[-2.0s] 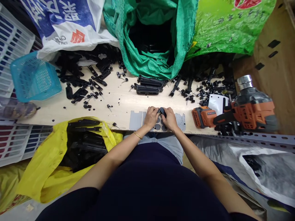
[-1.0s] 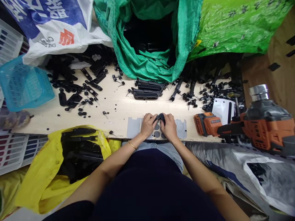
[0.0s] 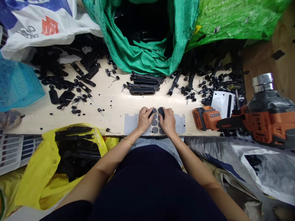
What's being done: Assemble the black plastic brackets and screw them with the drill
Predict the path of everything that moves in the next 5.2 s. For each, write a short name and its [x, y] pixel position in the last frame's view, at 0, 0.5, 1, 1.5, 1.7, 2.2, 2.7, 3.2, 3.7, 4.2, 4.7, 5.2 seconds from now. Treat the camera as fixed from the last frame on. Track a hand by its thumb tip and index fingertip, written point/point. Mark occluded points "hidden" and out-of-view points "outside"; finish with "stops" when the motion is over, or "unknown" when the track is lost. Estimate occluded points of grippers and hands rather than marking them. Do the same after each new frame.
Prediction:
black plastic bracket body: [161, 112] [162, 112] [161, 112] [162, 114] [162, 113] [161, 114] [157, 118] [151, 118] [157, 119] [159, 124] [161, 129] [160, 133]
short black plastic arm: [152, 113] [154, 114] [155, 113] [158, 114] [157, 113] [157, 114] [152, 120] [147, 126] [142, 132] [151, 142] [163, 156] [167, 161]
long forked black plastic arm: [174, 83] [174, 83] [174, 83] [174, 83] [174, 83] [174, 83] [179, 85] [175, 104] [176, 107] [182, 116] [191, 122] [185, 126]
left hand: [154, 112]/[155, 108] [156, 113]/[157, 108] [157, 112]/[158, 110] [158, 110]/[160, 106] [160, 112]/[162, 108] [159, 112]/[162, 108] [150, 113]/[152, 108] [142, 114]/[141, 107] [153, 121]/[153, 118] [164, 130]/[163, 127] [163, 134]/[164, 130] [160, 140]/[161, 135]
right hand: [161, 115]/[161, 108] [161, 115]/[160, 108] [161, 115]/[159, 108] [162, 117]/[160, 107] [162, 118]/[160, 107] [163, 117]/[162, 108] [174, 90]/[175, 93] [188, 106]/[186, 102] [167, 110]/[170, 114] [173, 113]/[172, 123] [178, 115]/[176, 126] [171, 119]/[169, 129]

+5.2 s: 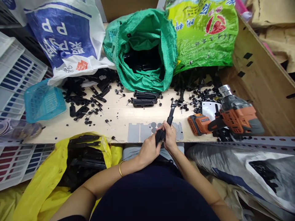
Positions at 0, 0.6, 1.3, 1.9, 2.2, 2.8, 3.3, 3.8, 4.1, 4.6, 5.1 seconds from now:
black plastic bracket body: [159, 136] [160, 136] [153, 122] [152, 122] [152, 121] [149, 116] [149, 116] [147, 117] [148, 116] [149, 120] [149, 119]
short black plastic arm: [166, 160] [162, 158] [143, 135] [142, 134] [141, 132] [143, 124] [143, 124] [141, 124] stops
long forked black plastic arm: [171, 117] [171, 112] [169, 111] [164, 113] [164, 113] [164, 113] [159, 113] [158, 114] [157, 112] [166, 120] [166, 122]
small black-headed metal pin: [129, 102] [129, 102] [129, 102] [129, 102] [129, 102] [128, 101] [128, 104] [134, 113] [134, 115] hidden hidden
left hand: [159, 142]/[160, 137] [158, 141]/[159, 135] [152, 125]/[155, 118] [153, 124]/[156, 119] [151, 123]/[154, 118] [126, 106]/[127, 102] [129, 105]/[127, 102] [136, 114]/[136, 112] [136, 116]/[136, 114] [138, 119]/[139, 117] [137, 118]/[138, 114]
right hand: [165, 120]/[165, 130] [167, 120]/[166, 129] [160, 126]/[159, 119] [154, 113]/[153, 108] [145, 105]/[142, 95] [163, 105]/[163, 102] [165, 114]/[162, 112] [155, 115]/[157, 115] [158, 120]/[158, 110] [160, 126]/[157, 117] [161, 126]/[158, 117]

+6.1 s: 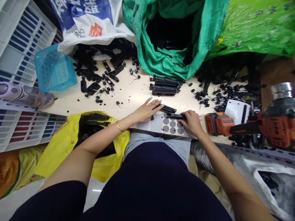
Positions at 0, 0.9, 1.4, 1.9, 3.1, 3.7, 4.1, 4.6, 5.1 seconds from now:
black plastic bracket body: [167, 109] [167, 130] [168, 134] [167, 119] [160, 124] [166, 127] [170, 136] [168, 139] [165, 131]
long forked black plastic arm: [181, 117] [180, 139] [181, 141] [176, 121] [172, 126] [167, 113] [171, 116] [181, 118] [179, 116]
left hand: [150, 116]/[163, 104] [171, 140]/[180, 128] [186, 155]/[183, 129] [178, 124]/[172, 116] [169, 134]/[165, 125] [173, 134]/[174, 131] [175, 144]/[176, 135] [181, 147]/[177, 136] [175, 140]/[176, 133]
right hand: [178, 117]/[180, 113] [183, 143]/[188, 140] [199, 129]/[179, 125] [188, 111]/[175, 126] [180, 120]/[179, 135] [189, 104]/[185, 107] [171, 115]/[172, 125] [181, 115]/[178, 128] [181, 108]/[177, 120]

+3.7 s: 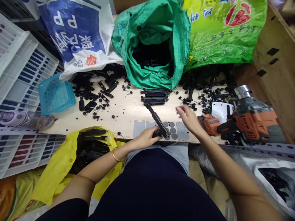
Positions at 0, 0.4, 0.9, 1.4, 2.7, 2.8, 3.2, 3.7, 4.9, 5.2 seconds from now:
black plastic bracket body: [157, 133] [162, 141] [160, 145] [157, 137] [153, 110] [153, 108] [153, 107] [154, 107] [152, 108] [152, 108]
long forked black plastic arm: [157, 120] [159, 122] [167, 123] [167, 121] hidden hidden hidden hidden hidden hidden
left hand: [162, 139]/[163, 136] [166, 148]/[167, 139] [168, 149]/[166, 140] [164, 144]/[166, 137] [160, 113]/[159, 102] [160, 112]/[160, 101] [162, 111]/[162, 100] [163, 110]/[163, 100] [110, 97]/[113, 94] [111, 93]/[112, 94]
right hand: [170, 110]/[170, 112] [156, 121]/[160, 130] [162, 121]/[164, 133] [164, 115]/[165, 125] [167, 115]/[168, 109] [169, 115]/[172, 109] [162, 79]/[164, 76] unknown

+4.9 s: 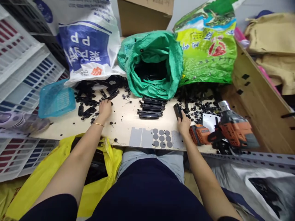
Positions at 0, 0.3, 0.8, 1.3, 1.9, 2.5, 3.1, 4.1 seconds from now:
black plastic bracket body: [178, 111] [180, 110] [179, 111] [175, 107] [180, 110] [180, 118] [181, 113] [161, 132]
black plastic bracket body: [177, 112] [178, 110] [177, 112] [173, 107] [175, 117] [173, 118] stops
short black plastic arm: hidden [106, 95] [147, 128] [151, 133] [151, 133] [151, 133] [150, 133] [154, 132]
left hand: [112, 104]/[115, 101] [113, 101]/[114, 101] [147, 130]/[147, 127] [152, 134]/[152, 132] [152, 134]/[152, 132] [152, 134]/[152, 132] [152, 133]/[152, 131] [156, 132]/[156, 127]
right hand: [180, 118]/[181, 113] [181, 114]/[183, 114] [183, 113]/[183, 113] [177, 111]/[177, 108] [180, 107]/[181, 109] [184, 117]/[186, 114] [182, 119]/[185, 109] [160, 134]/[161, 128]

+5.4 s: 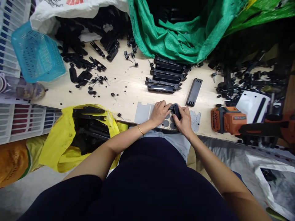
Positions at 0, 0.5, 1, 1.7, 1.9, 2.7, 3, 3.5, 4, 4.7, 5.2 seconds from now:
black plastic bracket body: [177, 111] [176, 112] [177, 112] [180, 116] [176, 115] [179, 116] [177, 120] [175, 126] [178, 122] [167, 106] [170, 107]
short black plastic arm: [169, 108] [169, 107] [170, 108] hidden hidden [169, 139] [172, 147] [176, 152] [167, 147] [150, 120] [150, 120]
long forked black plastic arm: hidden hidden hidden [235, 79] [213, 102] [215, 109] [212, 108] [202, 105] [207, 106] [189, 112] [192, 107]
left hand: [170, 108]/[170, 104] [173, 109]/[176, 105] [173, 108]/[175, 104] [172, 107]/[174, 102] [166, 112]/[171, 101] [175, 121]/[174, 117] [180, 127]/[180, 121] [181, 135]/[177, 137] [175, 131]/[176, 132] [164, 111]/[167, 104] [166, 109]/[170, 103]
right hand: [174, 114]/[175, 103] [174, 115]/[175, 103] [176, 112]/[176, 103] [229, 91]/[237, 84] [203, 111]/[205, 111] [207, 106]/[193, 112] [200, 110]/[189, 117] [189, 112]/[183, 120] [193, 108]/[189, 117] [183, 116]/[184, 122] [173, 111]/[172, 104]

